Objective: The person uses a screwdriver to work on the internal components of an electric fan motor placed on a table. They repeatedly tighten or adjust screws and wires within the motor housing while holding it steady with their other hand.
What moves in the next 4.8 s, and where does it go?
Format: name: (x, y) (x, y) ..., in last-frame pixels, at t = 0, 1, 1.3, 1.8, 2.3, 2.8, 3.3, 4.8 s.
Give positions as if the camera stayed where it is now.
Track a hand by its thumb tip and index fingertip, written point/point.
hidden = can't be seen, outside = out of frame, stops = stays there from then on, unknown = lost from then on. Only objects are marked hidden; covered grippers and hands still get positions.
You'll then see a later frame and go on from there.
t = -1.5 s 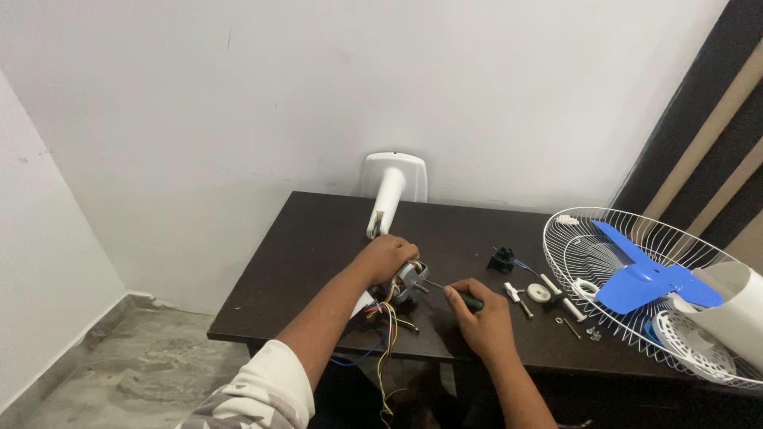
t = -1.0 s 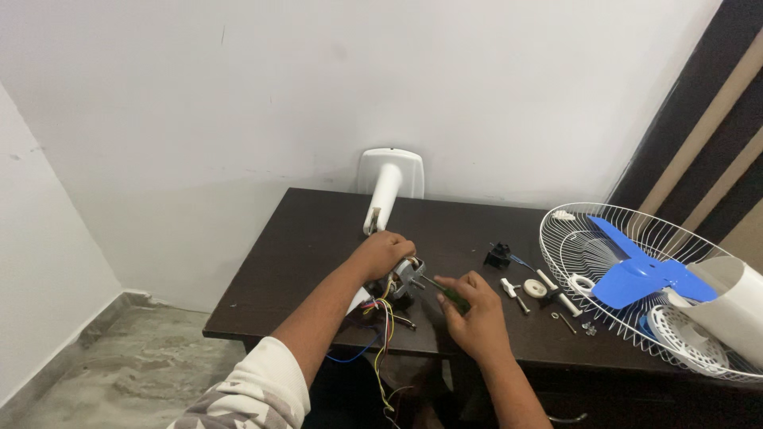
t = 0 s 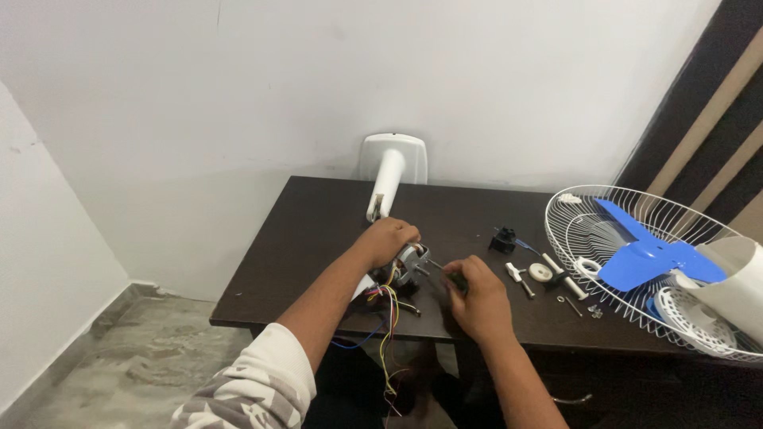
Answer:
right hand: (445, 278)/(450, 269) (447, 277)/(453, 275) (443, 251)/(447, 245) (429, 264)/(431, 259) (427, 267)/(432, 262) (447, 253)/(442, 249) (455, 265)/(461, 261) (459, 262)/(457, 272)

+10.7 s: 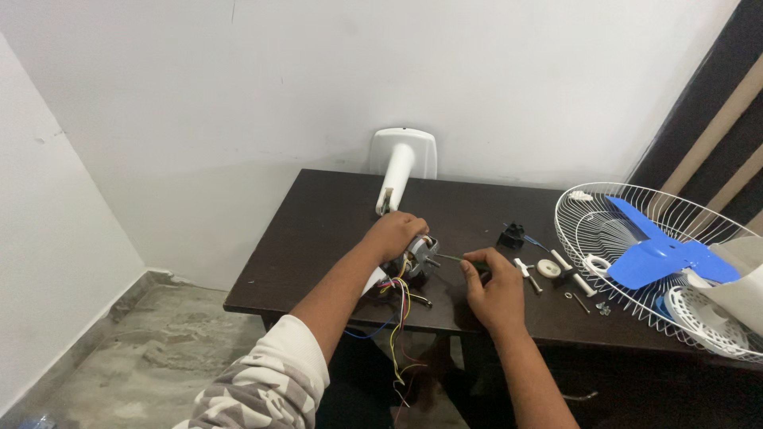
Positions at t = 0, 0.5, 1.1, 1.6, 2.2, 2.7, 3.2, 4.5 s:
green-handled screwdriver: (470, 262) (469, 267) (453, 302) (453, 302) (453, 302) (453, 302) (456, 287) (480, 280)
grey fan motor with colored wires: (416, 253) (416, 252) (423, 255) (428, 259) (428, 261) (428, 268) (425, 259) (424, 269)
left hand: (424, 225)/(423, 237) (422, 226)/(421, 236) (430, 229)/(429, 243) (436, 234)/(436, 244) (437, 235)/(436, 246) (436, 238)/(435, 247) (429, 233)/(424, 249) (450, 233)/(425, 253)
right hand: (462, 262)/(468, 261) (461, 271)/(470, 264) (462, 275)/(454, 273) (451, 264)/(455, 266) (451, 268)/(453, 264) (472, 265)/(470, 262) (454, 288)/(464, 283) (471, 274)/(470, 277)

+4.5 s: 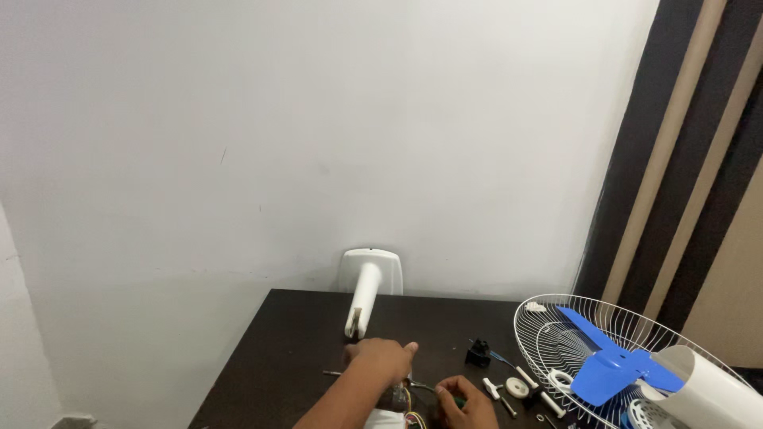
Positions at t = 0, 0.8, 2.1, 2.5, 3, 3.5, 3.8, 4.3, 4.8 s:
green-handled screwdriver: (448, 396) (450, 384) (443, 388) (440, 388) (433, 401) (444, 391) (444, 391) (443, 389) (438, 393)
left hand: (414, 347)/(391, 368) (415, 359)/(404, 360) (414, 360)/(406, 355) stops
right hand: (440, 388)/(439, 392) (444, 390)/(440, 379) (444, 380)/(434, 385) (433, 392)/(430, 379) (425, 400)/(428, 387) (434, 386)/(437, 388) stops

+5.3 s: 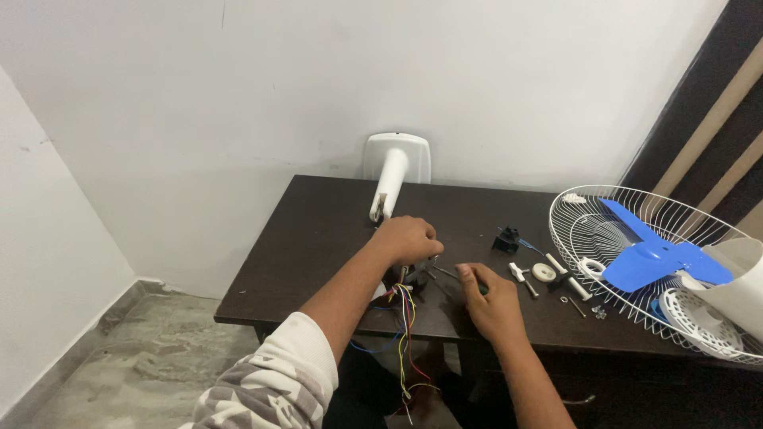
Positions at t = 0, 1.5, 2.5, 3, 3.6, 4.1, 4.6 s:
right hand: (461, 267)/(459, 272) (455, 274)/(461, 279) (452, 279)/(457, 276) (455, 281)/(456, 275) (450, 282)/(455, 277) (455, 274)/(461, 272) (452, 274)/(460, 276)

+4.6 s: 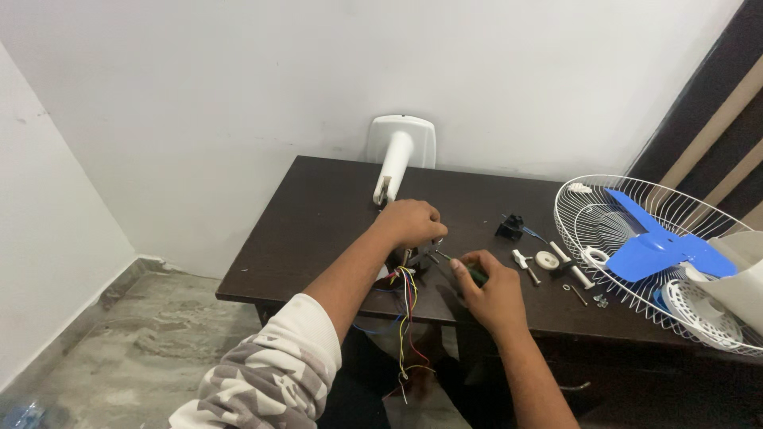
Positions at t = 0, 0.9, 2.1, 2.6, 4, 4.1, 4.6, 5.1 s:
right hand: (456, 262)/(464, 264) (465, 262)/(463, 264) (462, 259)/(468, 260) (457, 266)/(461, 257) (440, 253)/(445, 253) stops

